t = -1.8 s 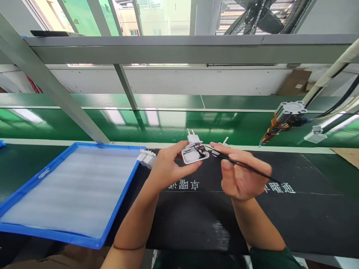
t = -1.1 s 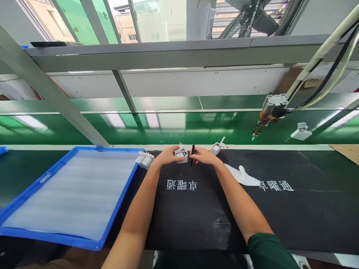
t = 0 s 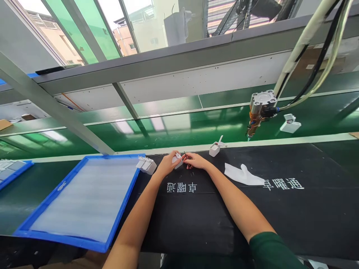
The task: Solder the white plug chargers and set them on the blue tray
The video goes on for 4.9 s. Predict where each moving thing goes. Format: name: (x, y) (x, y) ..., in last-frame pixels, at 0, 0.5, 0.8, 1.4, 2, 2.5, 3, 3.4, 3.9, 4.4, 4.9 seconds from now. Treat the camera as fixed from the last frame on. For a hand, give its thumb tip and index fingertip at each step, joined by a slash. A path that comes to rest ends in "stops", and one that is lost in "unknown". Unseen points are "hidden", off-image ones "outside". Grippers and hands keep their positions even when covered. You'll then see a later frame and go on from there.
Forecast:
white plug charger: (177, 160) (175, 160) (177, 157) (170, 164) (166, 164) stops
white plug charger: (215, 149) (215, 149) (215, 149) (215, 148) (201, 149) (192, 151) (185, 146) (190, 152) (193, 152) (194, 152) (194, 155)
black tweezers: (186, 160) (187, 161) (188, 163) (193, 171) stops
orange and silver hanging soldering tool: (258, 114) (258, 114) (258, 114) (258, 114) (258, 114) (258, 114) (245, 116) (197, 123) (197, 123) (198, 123) (188, 129)
left hand: (180, 159)/(180, 155) (178, 159)/(178, 152) (180, 162)/(176, 152) (178, 162)/(170, 148) (198, 160)/(202, 142) (199, 155)/(196, 149) (192, 151)/(190, 141) (196, 157)/(192, 149) (199, 158)/(195, 148) (200, 158)/(197, 149) (205, 159)/(200, 157)
right hand: (184, 162)/(181, 160) (183, 161)/(185, 167) (184, 161)/(186, 164) (211, 155)/(219, 138) (202, 159)/(205, 140) (238, 141)/(244, 136) (233, 131)/(237, 125) (192, 149)/(198, 135) (189, 148)/(195, 135) (192, 149)/(196, 135) (186, 153)/(189, 140)

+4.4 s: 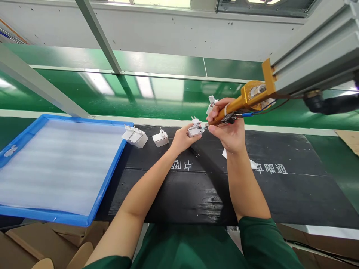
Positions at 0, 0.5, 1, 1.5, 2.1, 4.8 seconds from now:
white plug charger: (196, 129) (198, 134) (188, 126) (187, 130) (178, 157) (161, 156)
left hand: (200, 137)/(197, 126) (209, 139)/(201, 135) (196, 130)/(192, 124) (196, 135)/(188, 128) (183, 158)/(183, 147) unknown
right hand: (208, 128)/(217, 108) (204, 133)/(209, 114) (218, 133)/(214, 114) (222, 124)/(222, 113) (224, 131)/(226, 119) unknown

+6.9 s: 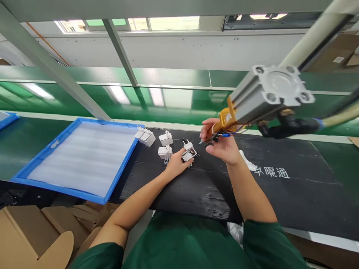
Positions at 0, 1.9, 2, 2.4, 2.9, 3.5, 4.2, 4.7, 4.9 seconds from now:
white plug charger: (188, 153) (196, 155) (192, 153) (189, 155) (189, 158) (190, 158) (188, 154) (187, 159) (187, 159)
orange and silver hanging soldering tool: (233, 116) (244, 146) (240, 146) (239, 115) (241, 110) (243, 110) (251, 105) (245, 104) (244, 105)
left hand: (192, 159)/(193, 150) (199, 162)/(195, 149) (196, 160)/(193, 150) (192, 156)/(187, 153) (194, 157)/(188, 158) (193, 163)/(189, 159) (189, 158)/(191, 148) (190, 160)/(190, 153) (191, 160)/(190, 154)
right hand: (204, 148)/(204, 124) (203, 175)/(189, 145) (207, 172)/(193, 145) (209, 143)/(208, 124) (211, 136)/(213, 118) (211, 136)/(213, 118) (209, 136)/(212, 119) (209, 135)/(212, 122) (210, 135)/(212, 124)

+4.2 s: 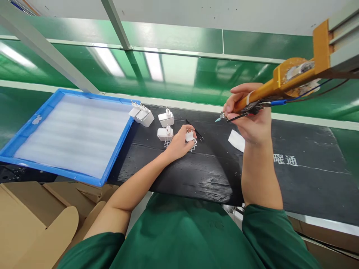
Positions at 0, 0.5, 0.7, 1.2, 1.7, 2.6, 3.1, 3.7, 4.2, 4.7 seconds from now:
white plug charger: (166, 119) (166, 119) (166, 119) (166, 119) (168, 117) (148, 125) hidden hidden hidden hidden
white plug charger: (165, 134) (165, 134) (165, 134) (165, 134) (169, 127) (131, 129) hidden hidden hidden hidden
white plug charger: (190, 137) (190, 142) (190, 142) (188, 147) (172, 134) (113, 134) hidden hidden hidden hidden
bunch of white plug chargers: (142, 115) (142, 115) (142, 115) (142, 115) (142, 115) (142, 115) (142, 115) (140, 116) (127, 111) (103, 100)
orange and silver hanging soldering tool: (314, 66) (299, 67) (296, 68) (290, 74) (282, 76) (282, 78) (269, 80) (270, 82) (268, 82) (270, 80)
left hand: (192, 141)/(195, 131) (193, 145)/(194, 136) (194, 144)/(193, 137) (187, 150)/(187, 140) (175, 137)/(174, 119) (82, 121)/(132, 104) (110, 104)/(84, 88) (144, 110)/(124, 90) (119, 97)/(131, 91) (117, 96)/(104, 84)
right hand: (226, 118)/(233, 93) (226, 117)/(231, 98) (227, 117)/(231, 101) (227, 117)/(233, 95) (227, 117)/(232, 95) (230, 114)/(234, 94) (229, 113)/(230, 96) stops

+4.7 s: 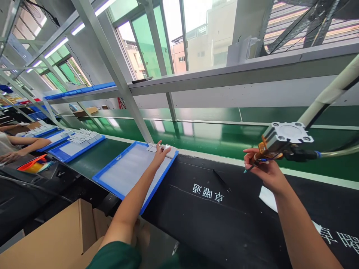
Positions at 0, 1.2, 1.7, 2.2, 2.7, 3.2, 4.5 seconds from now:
bunch of white plug chargers: (165, 150) (163, 150) (158, 150) (158, 150) (158, 150) (158, 150) (149, 148)
orange and silver hanging soldering tool: (267, 146) (271, 147) (273, 146) (274, 147) (275, 146) (279, 146) (279, 144)
left hand: (169, 148)/(163, 141) (166, 153)/(159, 151) (169, 160)/(166, 163) (170, 161)/(169, 153) (167, 164)/(166, 159) (167, 161)/(167, 160) (171, 160)/(158, 153)
right hand: (245, 164)/(244, 154) (246, 164)/(245, 153) (247, 164)/(247, 153) (247, 164)/(247, 153) (248, 164)/(249, 153) (248, 164)/(250, 152) (249, 163)/(251, 151)

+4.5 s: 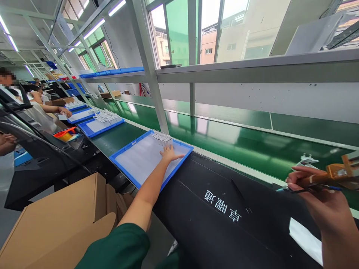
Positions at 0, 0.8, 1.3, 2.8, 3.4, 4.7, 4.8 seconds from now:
white plug charger: (306, 162) (306, 162) (306, 162) hidden (245, 202) (238, 190) (238, 191)
bunch of white plug chargers: (166, 140) (159, 137) (158, 136) (162, 137) stops
orange and silver hanging soldering tool: (346, 171) (336, 176) (338, 174) (313, 171) (321, 168) outside outside
left hand: (183, 155)/(172, 146) (174, 149)/(162, 144) (172, 145)/(162, 142) unknown
right hand: (287, 183)/(292, 169) (286, 185)/(293, 170) (286, 185)/(293, 170) (282, 181)/(277, 172) (280, 184)/(281, 169) (261, 197)/(271, 178) (262, 196)/(271, 178)

